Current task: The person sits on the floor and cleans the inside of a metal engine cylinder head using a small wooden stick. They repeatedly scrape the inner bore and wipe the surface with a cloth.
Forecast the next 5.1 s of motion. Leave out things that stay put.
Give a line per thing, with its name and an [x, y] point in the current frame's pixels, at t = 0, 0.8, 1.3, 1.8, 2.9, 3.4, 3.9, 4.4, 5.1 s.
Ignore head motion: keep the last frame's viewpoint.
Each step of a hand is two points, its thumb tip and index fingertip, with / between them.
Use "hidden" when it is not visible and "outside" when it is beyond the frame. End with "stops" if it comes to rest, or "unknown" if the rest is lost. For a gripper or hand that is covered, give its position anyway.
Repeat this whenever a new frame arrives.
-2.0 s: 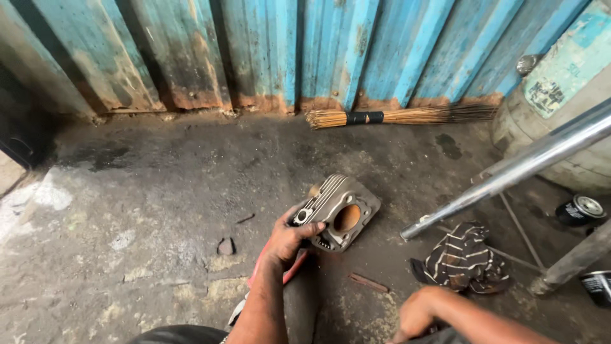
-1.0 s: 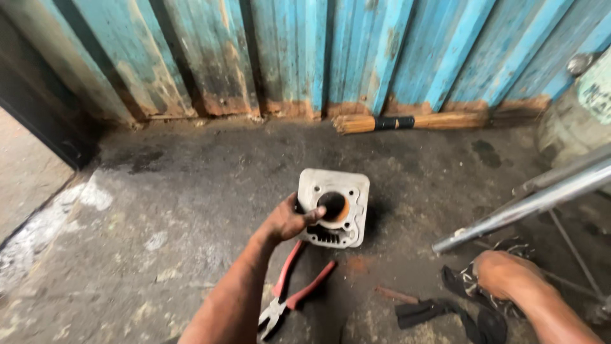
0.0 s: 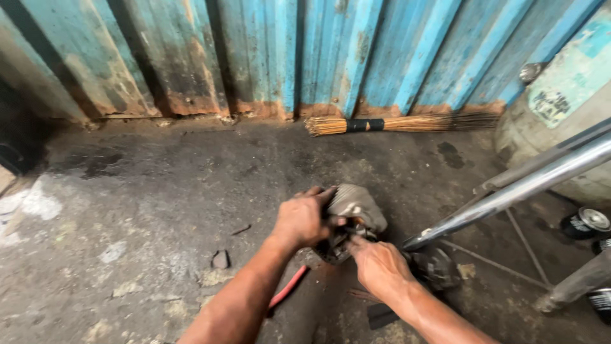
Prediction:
finned metal engine cylinder: [350, 220] [340, 219] [340, 218] [347, 219] [340, 221] [331, 218] [338, 222] stops
dark striped cloth: [406, 258] [383, 266] [382, 253] [356, 250] [392, 268] [377, 261] [451, 278] stops
small brown stick: [363, 295] [363, 295] [363, 295] [363, 295] [363, 295] [363, 295] [367, 296] [351, 235] [338, 246]
left hand: [345, 226]/[333, 188] [331, 222]/[319, 183] [327, 221]/[317, 184] [330, 228]/[318, 185] [327, 231]/[314, 179] [321, 228]/[305, 182] [325, 232]/[309, 184] [329, 240]/[318, 190] [331, 240]/[319, 190]
right hand: [365, 258]/[352, 248] [374, 267]/[363, 250] [375, 231]/[374, 234] [364, 263]/[355, 248] [399, 275]/[400, 247] [392, 255]/[390, 253] [367, 294]/[369, 285] [356, 248]/[349, 236] [349, 249]/[341, 240]

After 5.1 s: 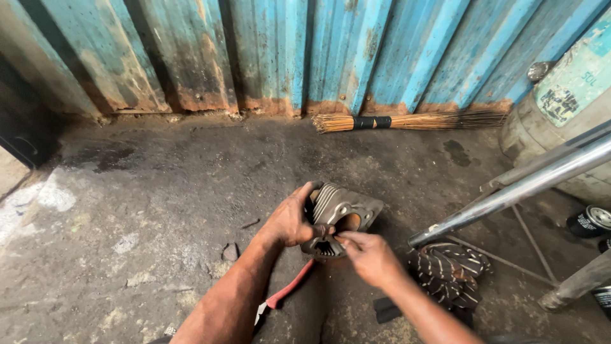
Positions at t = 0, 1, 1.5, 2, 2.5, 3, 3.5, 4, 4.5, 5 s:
small brown stick: [341, 239] [354, 232] [344, 233] [351, 230] [340, 238] [342, 237] [352, 230] [349, 223] [345, 227] [357, 227]
right hand: [351, 243]/[343, 234] [361, 234]/[353, 227] [352, 240]/[344, 231] [358, 244]/[352, 231] [351, 243]/[344, 233] [354, 245]/[349, 234] [357, 248]/[352, 235] [356, 236]/[351, 222] [348, 267]/[347, 230] [367, 233]/[363, 222]

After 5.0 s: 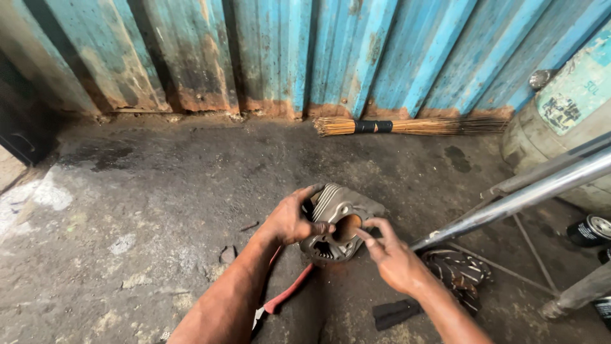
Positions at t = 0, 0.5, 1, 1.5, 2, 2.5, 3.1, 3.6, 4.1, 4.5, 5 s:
small brown stick: [361, 233] [363, 244] [350, 238] [346, 244] [342, 248] [345, 242] [351, 248] [345, 241] [340, 249] [342, 249] [346, 243]
left hand: [332, 233]/[323, 186] [339, 221]/[330, 192] [334, 224]/[340, 196] [337, 223]/[340, 197] [336, 226]/[341, 197] stops
right hand: [371, 239]/[366, 228] [374, 246]/[364, 242] [354, 250]/[351, 237] [348, 240]/[346, 231] [342, 247]/[338, 241] [349, 281]/[347, 241] [377, 278]/[349, 246] [349, 275]/[343, 242] [343, 280]/[343, 243] [345, 283]/[344, 245] [350, 273]/[347, 243]

